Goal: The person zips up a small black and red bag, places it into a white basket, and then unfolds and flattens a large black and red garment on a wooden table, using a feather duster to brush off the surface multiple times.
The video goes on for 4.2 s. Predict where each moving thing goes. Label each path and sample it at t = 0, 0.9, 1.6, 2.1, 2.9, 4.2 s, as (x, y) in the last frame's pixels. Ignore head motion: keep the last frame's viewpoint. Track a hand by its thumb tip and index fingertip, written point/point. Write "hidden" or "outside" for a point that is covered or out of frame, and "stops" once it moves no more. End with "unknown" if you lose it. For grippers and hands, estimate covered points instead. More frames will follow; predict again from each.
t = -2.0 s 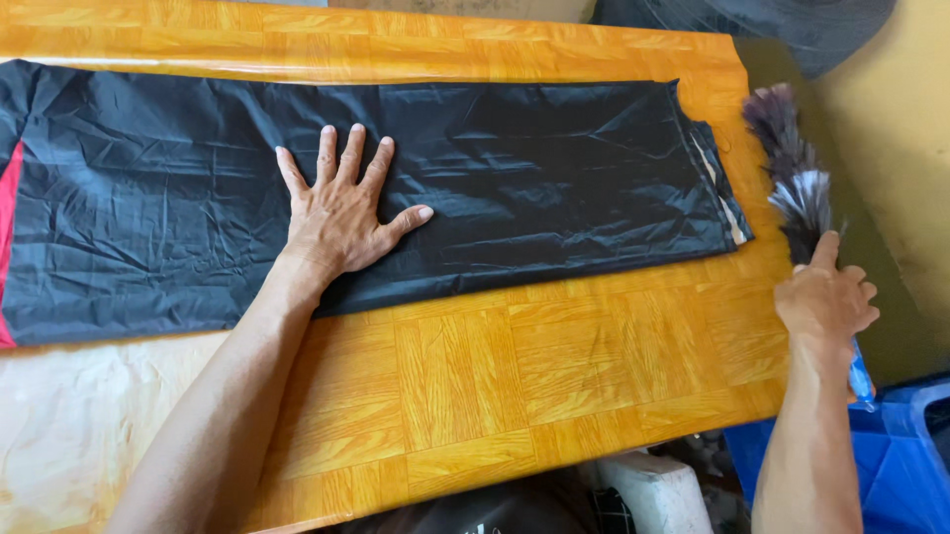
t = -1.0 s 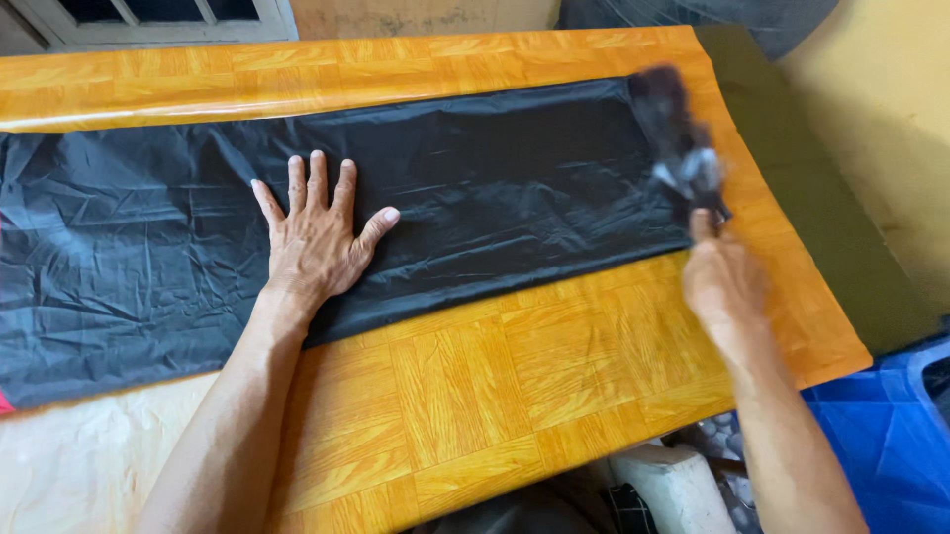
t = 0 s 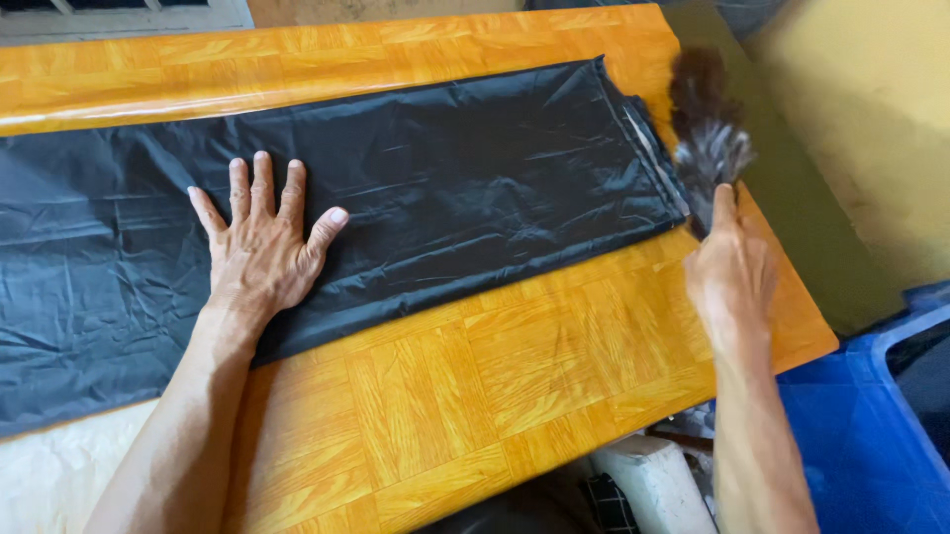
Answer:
feather duster with blue handle: (712, 163) (589, 179) (215, 321) (29, 322) (292, 202) (717, 200)
left hand: (344, 219)/(298, 169) (402, 258)/(338, 193) (419, 308)/(361, 240) (410, 310)/(364, 242) (410, 315)/(362, 264) (345, 350)/(327, 301)
right hand: (706, 255)/(722, 195) (653, 272)/(634, 216) (324, 261)/(288, 256) (191, 269)/(146, 264) (389, 231)/(361, 202) (552, 264)/(503, 236)

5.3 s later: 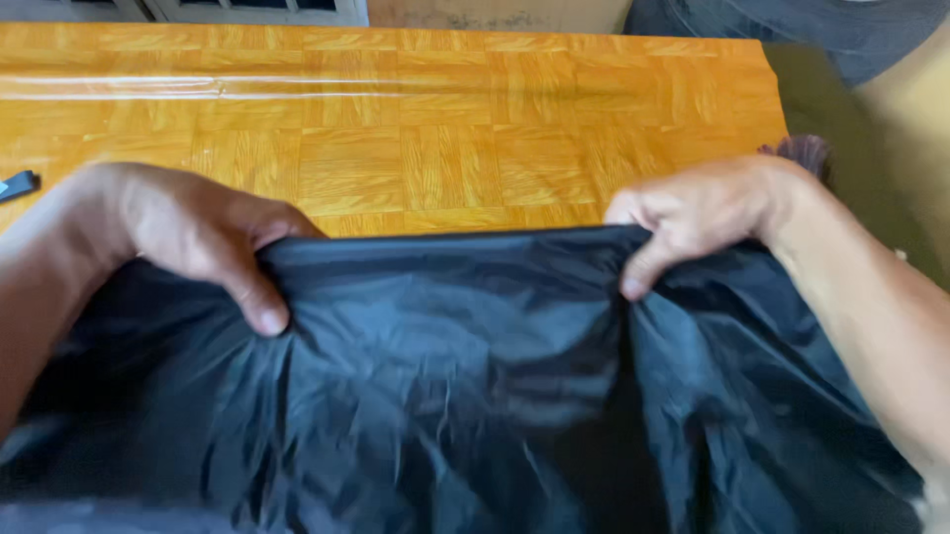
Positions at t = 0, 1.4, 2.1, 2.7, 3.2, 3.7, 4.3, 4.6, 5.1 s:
black and red garment: (430, 378) (375, 185) stops
feather duster with blue handle: (802, 153) (826, 270) (536, 174) (588, 228) (419, 215) (320, 163) (251, 260) (194, 158) (341, 128)
left hand: (287, 349)/(338, 337) (454, 288)/(445, 220) (448, 281)/(422, 213) (447, 282)/(416, 211) (448, 294)/(385, 195) (458, 312)/(407, 201) (449, 297)/(406, 212) (450, 295)/(409, 210) (453, 288)/(414, 213)
right hand: (622, 315)/(608, 315) (830, 362)/(852, 323) (579, 258)/(560, 215) (641, 327)/(618, 264) (511, 253)/(469, 228) (406, 190)/(379, 177) (316, 228)/(284, 224) (286, 175)/(261, 170) (402, 179)/(383, 162)

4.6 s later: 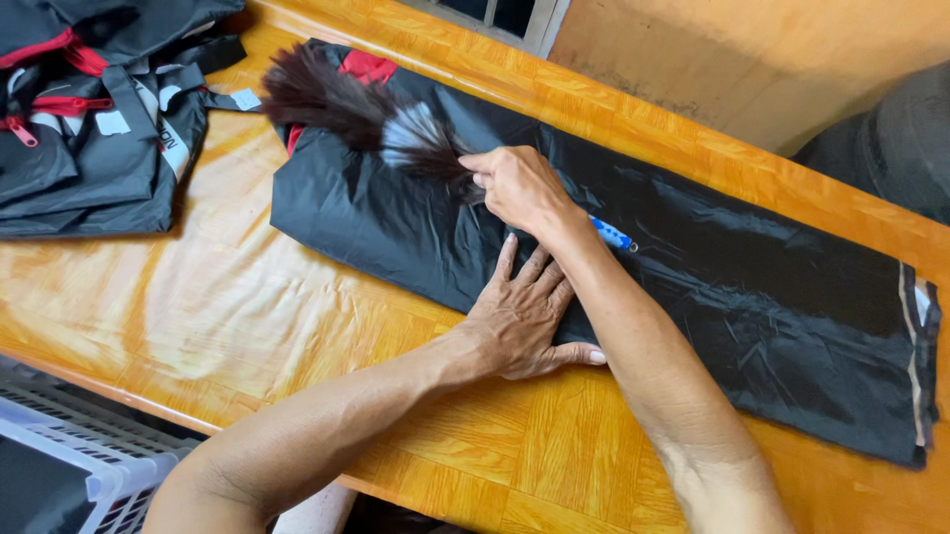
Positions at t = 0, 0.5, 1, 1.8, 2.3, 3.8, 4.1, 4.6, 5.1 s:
black and red garment: (579, 245) (579, 245) (579, 245) (612, 247) (610, 244) (605, 235) (595, 235) (606, 233) (603, 228)
feather duster with blue handle: (419, 142) (551, 167) (895, 390) (698, 480) (677, 375) (636, 298) (571, 291) (425, 256) (660, 493)
left hand: (605, 371)/(588, 270) (608, 365)/(588, 273) (596, 386)/(606, 289) (603, 267)/(597, 270) (585, 313)/(600, 277) (605, 205)/(609, 218) (632, 193)/(626, 206) (613, 188)/(605, 194) (582, 202)/(583, 209)
right hand: (479, 186)/(458, 172) (584, 234)/(568, 209) (885, 481)/(894, 452) outside (707, 457)/(690, 379) (679, 401)/(671, 340) (618, 340)/(593, 288) (547, 353)/(503, 304) outside

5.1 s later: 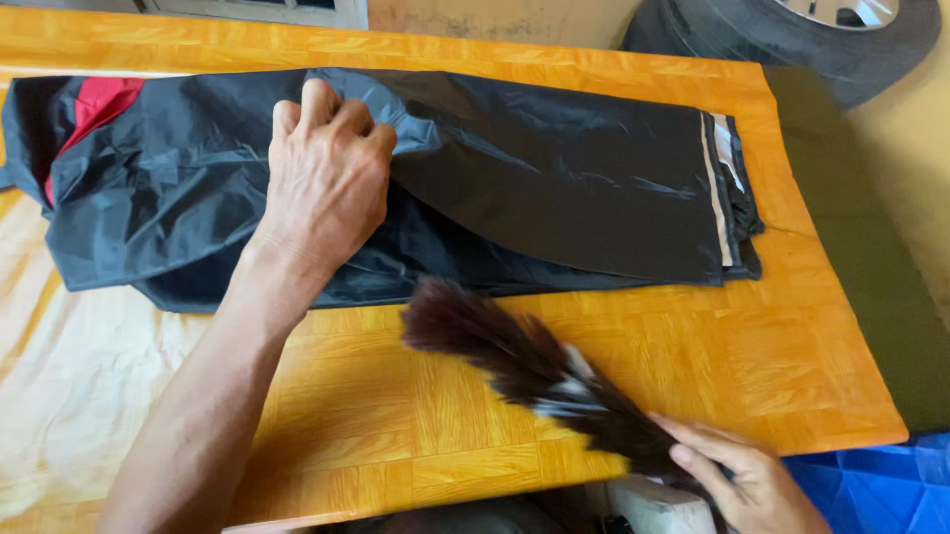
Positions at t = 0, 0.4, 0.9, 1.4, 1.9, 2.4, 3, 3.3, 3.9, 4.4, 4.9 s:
black and red garment: (393, 181) (393, 190) (399, 186) (398, 187) (381, 183) (382, 194) (384, 187) (384, 186) (384, 183) (410, 184) (412, 186)
feather duster with blue handle: (572, 393) (754, 347) (664, 389) (483, 266) (699, 274) (684, 326) (432, 254) (244, 259) (422, 266) (817, 249) (862, 274)
left hand: (362, 164)/(364, 171) (406, 278)/(431, 251) (410, 235)/(428, 209) (393, 189)/(422, 174) (404, 179)/(412, 175) (389, 143)/(413, 153) (423, 155)/(425, 160) (428, 156)/(429, 159) (412, 182)/(418, 183) (406, 280)/(419, 251) (401, 255)/(384, 192)
right hand: (679, 462)/(657, 423) (754, 469)/(750, 482) (721, 482)/(721, 460) (564, 338)/(544, 300) (713, 296)/(708, 288) (761, 405)/(761, 413) (503, 313)/(491, 293) (405, 284)/(396, 280) (511, 335)/(495, 328) (820, 347)/(823, 343) (599, 244)/(623, 193)

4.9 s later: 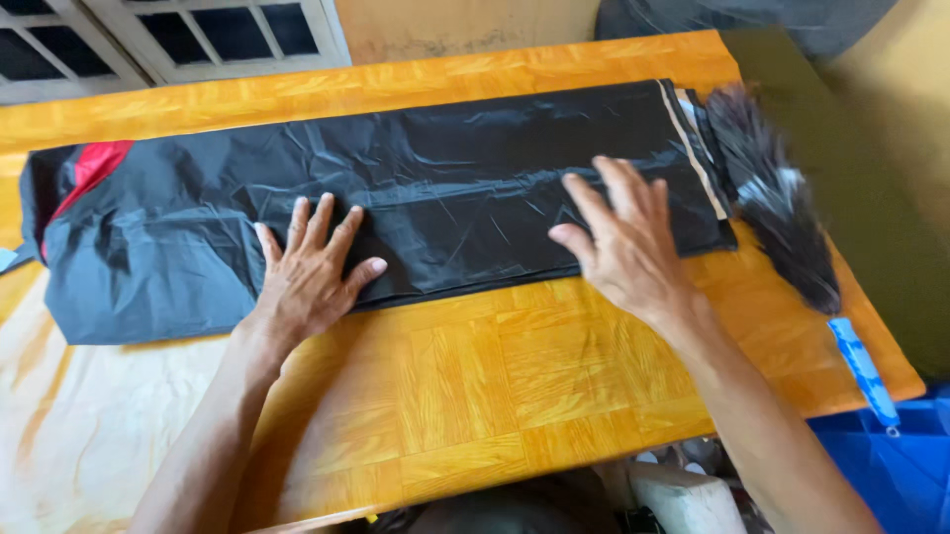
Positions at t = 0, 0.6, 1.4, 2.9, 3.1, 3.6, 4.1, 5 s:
black and red garment: (386, 208) (390, 208) (393, 247) (378, 253) stops
feather duster with blue handle: (790, 230) (790, 230) (790, 230) (790, 230) (790, 230) (790, 230) (825, 211) (821, 228)
left hand: (381, 272)/(361, 217) (142, 305)/(20, 322) (192, 355)/(10, 396) (317, 290)/(262, 239) (318, 290)/(261, 240) (346, 296)/(290, 243) (355, 294)/(296, 241) (407, 283)/(373, 227)
right hand: (566, 240)/(582, 188) (516, 314)/(505, 251) (484, 333)/(464, 315) (598, 198)/(629, 157) unknown

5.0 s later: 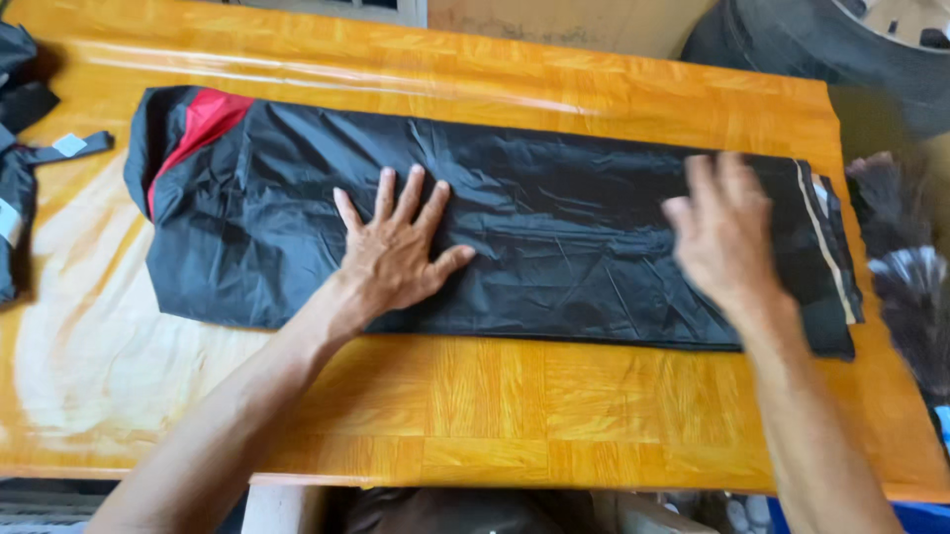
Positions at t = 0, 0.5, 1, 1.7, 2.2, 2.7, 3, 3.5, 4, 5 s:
black and red garment: (490, 230) (490, 230) (490, 230) (490, 230) (490, 230) (490, 230) (490, 230) (490, 230) (490, 230) (400, 229)
left hand: (466, 253)/(441, 189) (444, 238)/(398, 173) (364, 190)/(330, 142) (300, 140)/(277, 116) (290, 136)/(229, 96) (315, 137)/(301, 100) (315, 139)/(251, 98) (288, 130)/(221, 88) (285, 135)/(284, 107) (170, 181)/(143, 178)
right hand: (681, 213)/(706, 168) (382, 153)/(389, 129) (377, 172)/(389, 134) (307, 162)/(322, 121) (282, 188)/(312, 118) (294, 189)/(313, 119) (289, 192)/(315, 122) (284, 190)/(316, 119) (287, 184)/(309, 124) (250, 250)/(280, 150)

